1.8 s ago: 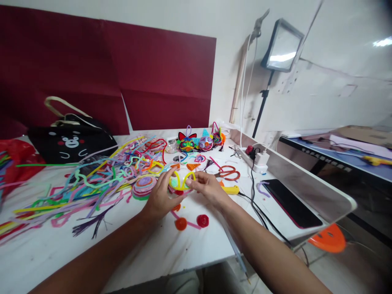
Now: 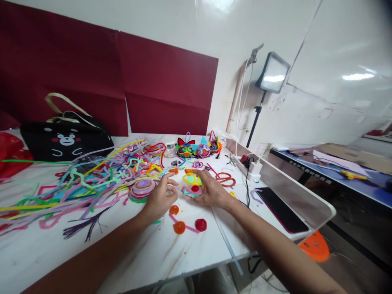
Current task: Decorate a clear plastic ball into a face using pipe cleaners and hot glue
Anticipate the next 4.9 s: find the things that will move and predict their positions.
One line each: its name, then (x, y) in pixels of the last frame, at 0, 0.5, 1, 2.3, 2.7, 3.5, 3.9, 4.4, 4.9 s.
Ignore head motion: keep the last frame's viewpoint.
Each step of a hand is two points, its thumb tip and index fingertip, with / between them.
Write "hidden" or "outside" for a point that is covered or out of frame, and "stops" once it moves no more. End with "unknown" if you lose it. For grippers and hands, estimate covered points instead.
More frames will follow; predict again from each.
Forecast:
clear plastic ball with pipe cleaner face: (192, 184) (190, 192) (189, 196) stops
yellow hot glue gun: (232, 194) (232, 194) (232, 194) (232, 194) (232, 194) (232, 194) (232, 194) (208, 184) (212, 180)
left hand: (177, 194)/(176, 176) (172, 198)/(176, 186) (170, 193)/(175, 189) (170, 188)/(173, 190) (171, 184)/(172, 188) (173, 190)/(176, 190) (175, 192)/(178, 188) (177, 193)/(178, 182) (182, 201)/(182, 179)
right hand: (193, 200)/(192, 173) (191, 208)/(191, 181) (190, 214)/(188, 184) (215, 172)/(211, 170) (216, 172)/(211, 169) (204, 183)/(201, 173) (204, 193)/(204, 189) (211, 201)/(211, 198) (214, 193)/(215, 187)

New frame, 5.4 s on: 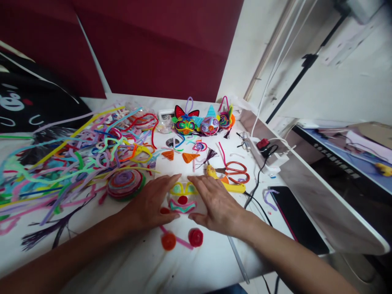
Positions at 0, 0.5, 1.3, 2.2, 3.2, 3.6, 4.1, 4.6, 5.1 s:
clear plastic ball with pipe cleaner face: (183, 198) (180, 197) (179, 186) (174, 191) (175, 186) (176, 189) (178, 191) stops
left hand: (176, 212)/(180, 177) (171, 209)/(174, 176) (162, 181)/(169, 179) (162, 183)/(163, 192) (160, 183)/(161, 191) (161, 185)/(159, 192) (162, 185)/(161, 194) stops
right hand: (191, 215)/(189, 179) (184, 215)/(178, 175) (186, 195)/(175, 167) (183, 195)/(168, 176) (187, 189)/(188, 173) (190, 183)/(186, 183) (191, 182)/(187, 183) (195, 181)/(189, 184) (194, 184)/(188, 182)

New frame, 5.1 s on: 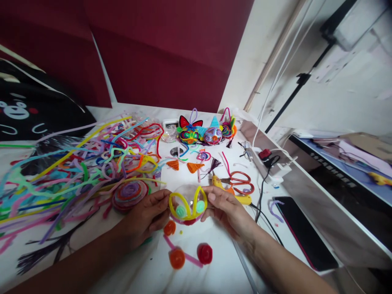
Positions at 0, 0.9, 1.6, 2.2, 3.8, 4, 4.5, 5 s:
clear plastic ball with pipe cleaner face: (187, 205) (188, 208) (187, 209) (186, 199) hidden (175, 207) stops
yellow hot glue gun: (224, 190) (224, 190) (224, 190) (224, 190) (221, 193) (219, 193) (224, 195) (268, 209)
left hand: (173, 198)/(172, 207) (175, 200)/(173, 208) (174, 199)/(173, 201) (181, 209)/(175, 180) unknown
right hand: (207, 197)/(199, 194) (205, 212)/(201, 199) (210, 211)/(202, 203) (204, 206)/(200, 200) (237, 201)/(224, 185) (235, 200)/(224, 187) (235, 203)/(227, 191) (264, 231)/(243, 214)

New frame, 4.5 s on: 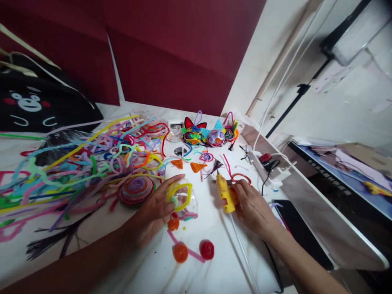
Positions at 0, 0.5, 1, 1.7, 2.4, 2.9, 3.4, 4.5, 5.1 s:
clear plastic ball with pipe cleaner face: (182, 200) (181, 200) (182, 201) (183, 202) (182, 201) (183, 201) (183, 200) (188, 205) (189, 206)
yellow hot glue gun: (225, 194) (269, 206) (234, 220) (233, 218) (234, 221) (237, 224) (260, 222) (234, 189) (234, 189)
left hand: (173, 202)/(183, 177) (178, 205)/(183, 177) (183, 211)/(183, 179) (184, 210)/(184, 180) (183, 211)/(183, 182) (182, 209)/(182, 181) (182, 206)/(180, 180) (185, 216)/(183, 185) (187, 223)/(185, 187)
right hand: (236, 202)/(229, 191) (266, 225)/(247, 210) (239, 246)/(224, 221) (241, 243)/(227, 227) (240, 248)/(225, 234) (244, 251)/(230, 218) (262, 249)/(244, 220) (204, 228)/(208, 184) (192, 223)/(199, 186)

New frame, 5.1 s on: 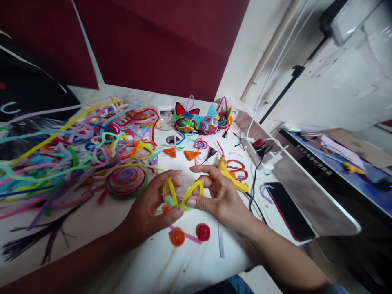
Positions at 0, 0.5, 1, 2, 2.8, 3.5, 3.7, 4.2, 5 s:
clear plastic ball with pipe cleaner face: (183, 193) (183, 188) (183, 188) (187, 188) (194, 193) (189, 188) stops
left hand: (181, 210)/(178, 175) (179, 200)/(176, 171) (178, 199)/(176, 171) (172, 186)/(180, 167) (173, 182)/(169, 168) (168, 182)/(166, 172) (169, 182)/(167, 172) (175, 188)/(174, 173) (183, 205)/(190, 178)
right hand: (185, 210)/(192, 173) (193, 200)/(195, 171) (186, 210)/(192, 171) (184, 206)/(189, 169) (192, 214)/(195, 177) (190, 206)/(189, 175) (190, 204)/(187, 175) (230, 208)/(225, 191) (230, 234)/(222, 227)

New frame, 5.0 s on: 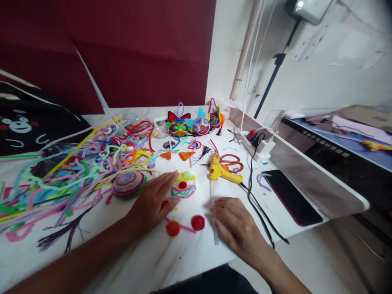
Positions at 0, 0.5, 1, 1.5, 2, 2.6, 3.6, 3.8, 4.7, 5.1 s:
small orange pipe cleaner coil: (165, 205) (165, 205) (165, 205) (165, 205) (165, 205) (165, 205) (139, 211) stops
left hand: (176, 200)/(180, 175) (175, 201)/(179, 175) (176, 204)/(180, 177) (175, 204)/(180, 178) (171, 197)/(174, 175) (172, 203)/(166, 171) (140, 183)/(147, 183) (141, 147)/(144, 152) (140, 143)/(138, 146) (145, 139)/(145, 140)
right hand: (217, 220)/(209, 213) (194, 195)/(190, 179) (182, 199)/(184, 173) (181, 201)/(183, 173) (185, 191)/(185, 169) (192, 186)/(186, 171) (194, 186)/(188, 174) (193, 188)/(186, 178) (196, 182)/(188, 176) (197, 182)/(190, 177)

